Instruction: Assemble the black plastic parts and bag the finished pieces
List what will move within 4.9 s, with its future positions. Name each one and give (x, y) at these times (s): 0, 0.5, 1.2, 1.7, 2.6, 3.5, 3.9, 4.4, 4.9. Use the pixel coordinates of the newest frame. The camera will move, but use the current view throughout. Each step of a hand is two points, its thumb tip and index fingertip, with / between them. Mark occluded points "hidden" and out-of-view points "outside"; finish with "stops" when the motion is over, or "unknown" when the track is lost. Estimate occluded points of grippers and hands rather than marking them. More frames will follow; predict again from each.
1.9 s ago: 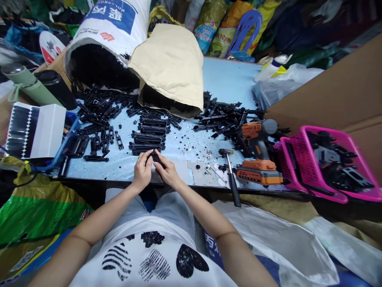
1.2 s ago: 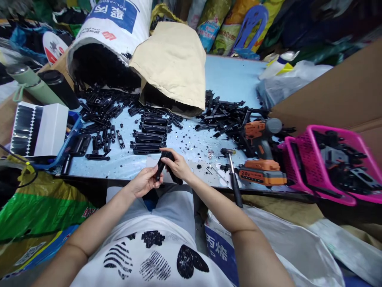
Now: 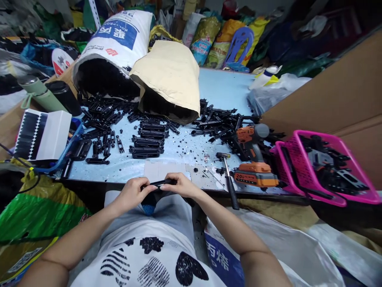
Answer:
black plastic folding stand: (159, 185) (164, 196) hidden hidden hidden hidden hidden hidden hidden
black plastic folding stand: hidden hidden hidden (239, 168) (160, 165) (164, 161) (161, 162) (154, 171) (153, 171)
left hand: (155, 185)/(148, 192) (158, 198)/(153, 201) (164, 182)/(166, 173) (149, 166)/(149, 159) (143, 147)/(144, 144) (157, 165)/(162, 156) (156, 159)/(161, 151) (148, 172)/(149, 160) (151, 171)/(158, 167)
right hand: (161, 186)/(167, 187) (168, 199)/(168, 197) (346, 147)/(349, 159) (246, 161)/(243, 155) (161, 155)/(158, 149) (160, 169)/(157, 154) (160, 165)/(160, 150) (187, 136)/(189, 137) (201, 138)/(203, 138)

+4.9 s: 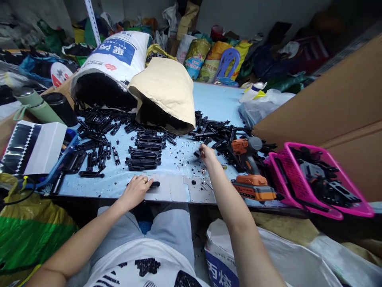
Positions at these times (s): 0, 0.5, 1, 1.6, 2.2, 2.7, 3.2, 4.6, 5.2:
black plastic folding stand: (149, 184) (145, 185) (146, 188) (142, 189) (149, 183) (149, 183) (149, 183) (156, 184) (158, 184)
black plastic strip: (199, 153) (193, 177) (170, 196) (164, 192) (168, 189) (169, 189) (169, 189) hidden hidden
left hand: (147, 184)/(154, 180) (154, 187)/(157, 181) (165, 201)/(160, 184) (160, 198)/(156, 185) (136, 148)/(132, 142) (130, 152)/(126, 157) (134, 173)/(132, 180) (157, 190)/(157, 179) (165, 194)/(162, 181)
right hand: (197, 149)/(199, 150) (190, 187)/(191, 183) (168, 200)/(173, 196) (165, 195)/(169, 191) (170, 191)/(174, 187) (156, 134)/(156, 134) (131, 136)/(126, 135) (167, 180)/(166, 179) (167, 192)/(165, 179)

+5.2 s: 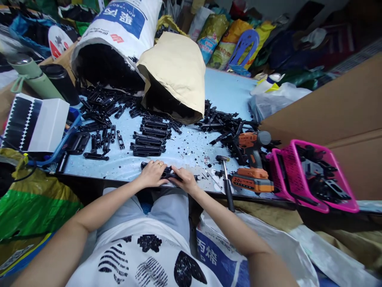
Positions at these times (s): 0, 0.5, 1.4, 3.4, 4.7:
orange cordless drill: (254, 159) (254, 159) (254, 159) (173, 109) (147, 120)
black plastic folding stand: (162, 171) (162, 173) (161, 180) hidden hidden
left hand: (169, 180)/(166, 168) (165, 180)/(166, 166) (158, 175)/(148, 177) (168, 144)/(160, 133) (163, 165)/(155, 147)
right hand: (171, 179)/(170, 167) (174, 178)/(175, 169) (171, 190)/(181, 185) (161, 115)/(164, 111) (140, 135)/(140, 131)

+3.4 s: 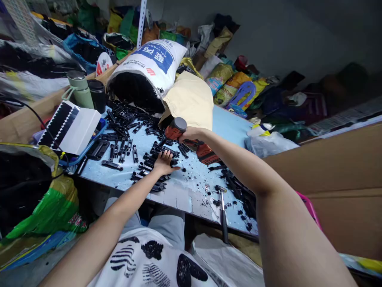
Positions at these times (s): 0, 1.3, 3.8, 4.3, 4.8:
orange cordless drill: (191, 140) (169, 147) hidden hidden (199, 163)
left hand: (179, 167)/(172, 154) (172, 185)/(166, 167) (167, 160)/(167, 150) (166, 160)/(167, 151) (169, 181)/(164, 166)
right hand: (181, 142)/(183, 139) (162, 157)/(162, 153) unknown

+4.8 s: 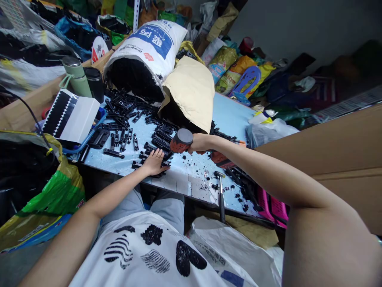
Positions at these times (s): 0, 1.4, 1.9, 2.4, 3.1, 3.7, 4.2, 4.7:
orange cordless drill: (198, 146) (198, 177) (249, 183) (249, 182) (250, 185) stops
bunch of assembled black plastic stands: (157, 150) (157, 150) (157, 150) (157, 150) (157, 150) (154, 163) (110, 140) outside
left hand: (170, 167)/(164, 153) (162, 176)/(162, 161) (165, 176)/(163, 171) (142, 169)/(141, 167) (155, 183)/(152, 183) (156, 163)/(156, 163) (101, 157)/(93, 141) unknown
right hand: (190, 153)/(190, 151) (189, 184)/(189, 178) (236, 171)/(238, 174) (245, 170)/(262, 168) (168, 140)/(166, 135) (158, 157)/(157, 150) (119, 141)/(122, 129) outside

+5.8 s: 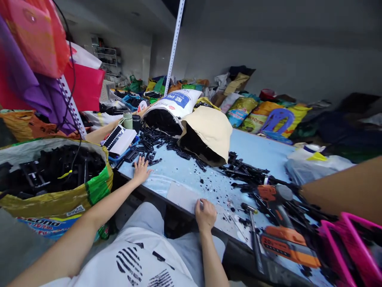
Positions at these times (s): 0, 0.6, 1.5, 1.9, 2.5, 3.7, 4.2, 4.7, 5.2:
black plastic folding stand: hidden hidden hidden hidden hidden (185, 191) (186, 186) (187, 179) (185, 173)
small black plastic cap: hidden hidden hidden hidden (173, 159) (171, 170) (181, 176) hidden hidden
left hand: (151, 170)/(148, 162) (149, 170)/(147, 164) (150, 172)/(149, 165) (152, 157)/(149, 153) (170, 159)/(170, 157) (172, 171)/(171, 169) (179, 179)/(182, 175) (181, 175)/(184, 170) (180, 165)/(181, 174)
right hand: (199, 201)/(200, 200) (199, 202)/(198, 203) (198, 200)/(198, 202) (198, 200)/(198, 202) (205, 174)/(205, 176) (184, 180)/(194, 178) (184, 178)/(181, 172) (184, 176)/(183, 168) (188, 178)/(189, 169)

